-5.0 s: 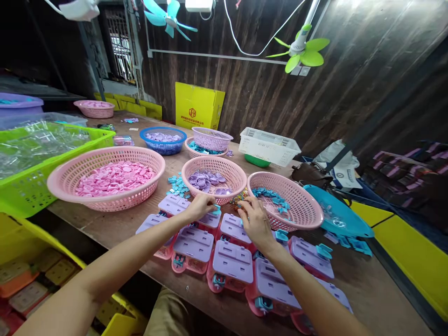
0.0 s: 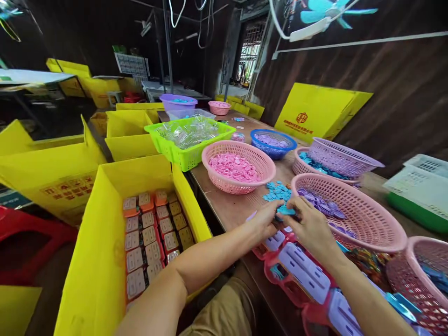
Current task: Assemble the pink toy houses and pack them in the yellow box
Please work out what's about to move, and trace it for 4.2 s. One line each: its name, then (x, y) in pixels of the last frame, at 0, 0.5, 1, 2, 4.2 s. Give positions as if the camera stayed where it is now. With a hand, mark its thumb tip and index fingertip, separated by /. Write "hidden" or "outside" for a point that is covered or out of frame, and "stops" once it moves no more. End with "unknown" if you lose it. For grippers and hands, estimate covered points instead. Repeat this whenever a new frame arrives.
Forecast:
bunch of teal clips: (283, 211) (260, 214) (259, 214) (295, 256) (294, 278)
teal plastic clip: hidden (275, 232) (273, 229) hidden (284, 234)
left hand: (287, 203)/(287, 202) (266, 203)/(260, 208) (264, 203)/(260, 207) (310, 246)/(303, 246) (336, 288)/(314, 276)
right hand: (279, 209)/(283, 211) (279, 226)/(280, 236) (282, 227)/(272, 229) (304, 250)/(298, 237) (308, 263)/(303, 260)

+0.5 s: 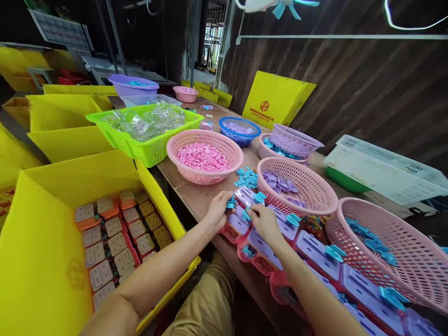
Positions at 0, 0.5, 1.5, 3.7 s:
bunch of teal clips: (231, 203) (230, 202) (262, 236) (263, 255)
left hand: (235, 190)/(231, 196) (234, 191)/(231, 195) (273, 225)/(269, 225) (294, 255)/(278, 248)
right hand: (249, 210)/(250, 219) (252, 210)/(244, 213) (269, 229)/(264, 218) (273, 238)/(270, 236)

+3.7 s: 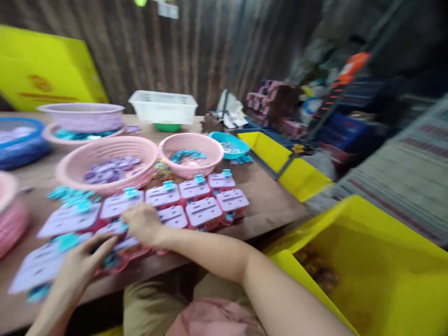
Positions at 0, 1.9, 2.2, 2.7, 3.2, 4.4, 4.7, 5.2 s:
bunch of teal clips: (109, 259) (184, 244) (170, 246) hidden hidden hidden hidden hidden
teal plastic clip: hidden (193, 227) (181, 213) (174, 209) stops
teal plastic clip: hidden hidden hidden hidden (161, 234) (209, 201) stops
left hand: (129, 226)/(129, 229) (189, 219)/(193, 221) (174, 224)/(178, 218) (165, 233)/(174, 227) (159, 212)/(170, 214) (204, 225)/(211, 218) (203, 222)/(209, 207) (182, 155)/(184, 148)

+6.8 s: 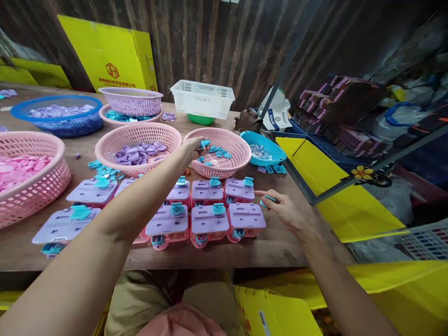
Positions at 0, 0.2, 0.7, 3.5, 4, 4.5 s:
teal plastic clip: (267, 201) (259, 206) (253, 208) hidden hidden hidden
left hand: (207, 137)/(207, 137) (205, 143)/(206, 142) (208, 144)/(208, 143) (135, 162)/(140, 149) (70, 149)/(71, 138) (16, 202)/(26, 189)
right hand: (259, 196)/(254, 194) (256, 200)/(255, 202) (253, 200)/(252, 208) unknown

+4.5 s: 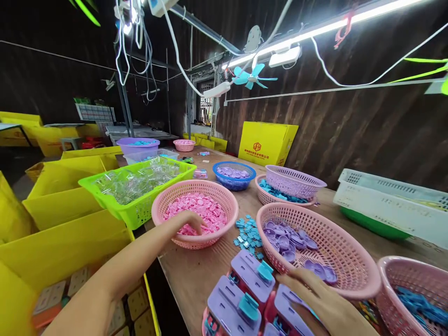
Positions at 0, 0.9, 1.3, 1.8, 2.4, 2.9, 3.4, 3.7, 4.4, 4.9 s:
pink plastic clip: hidden hidden hidden (245, 239) (251, 256) stops
pink plastic clip: hidden hidden hidden hidden hidden hidden (228, 264) (240, 279) (231, 284) (230, 290)
left hand: (200, 236)/(207, 228) (202, 202)/(200, 210) (210, 206)/(202, 210) (245, 233)/(246, 234) (250, 250)/(248, 248) (252, 254)/(245, 256) (236, 240)/(241, 255) (241, 260)/(249, 291) (235, 292)/(229, 288) (234, 289)/(230, 285)
right hand: (297, 300)/(276, 280) (211, 217)/(212, 221) (219, 214)/(216, 211) (234, 236)/(240, 235) (253, 251)/(255, 264) (252, 256)/(251, 260) (233, 273)/(231, 250) (240, 280)/(233, 260) (234, 275)/(236, 288) (233, 282)/(233, 288)

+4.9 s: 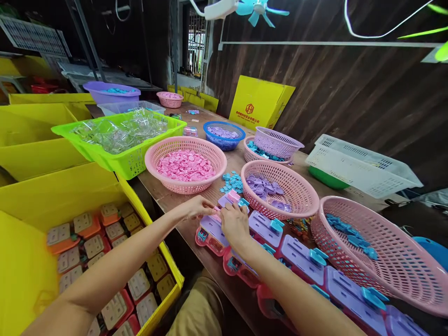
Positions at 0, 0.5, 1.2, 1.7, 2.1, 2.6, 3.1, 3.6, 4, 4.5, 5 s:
pink plastic clip: hidden hidden hidden hidden hidden hidden (230, 167) (265, 199) (262, 215) (261, 213) (266, 213)
pink plastic clip: hidden hidden hidden hidden hidden hidden (224, 161) (260, 216) (257, 235) (261, 224) (261, 223)
left hand: (220, 213)/(217, 214) (222, 197)/(235, 212) (218, 180)/(214, 182) (191, 183)/(197, 180) (178, 166)/(177, 168) (194, 159)/(189, 160) (224, 166)/(224, 165) (254, 215)/(252, 219) (252, 229)/(251, 234) (255, 222)/(251, 226) (258, 217)/(255, 223)
right hand: (220, 211)/(219, 215) (223, 234)/(217, 234) (253, 219)/(251, 219) (224, 178)/(220, 177) unknown

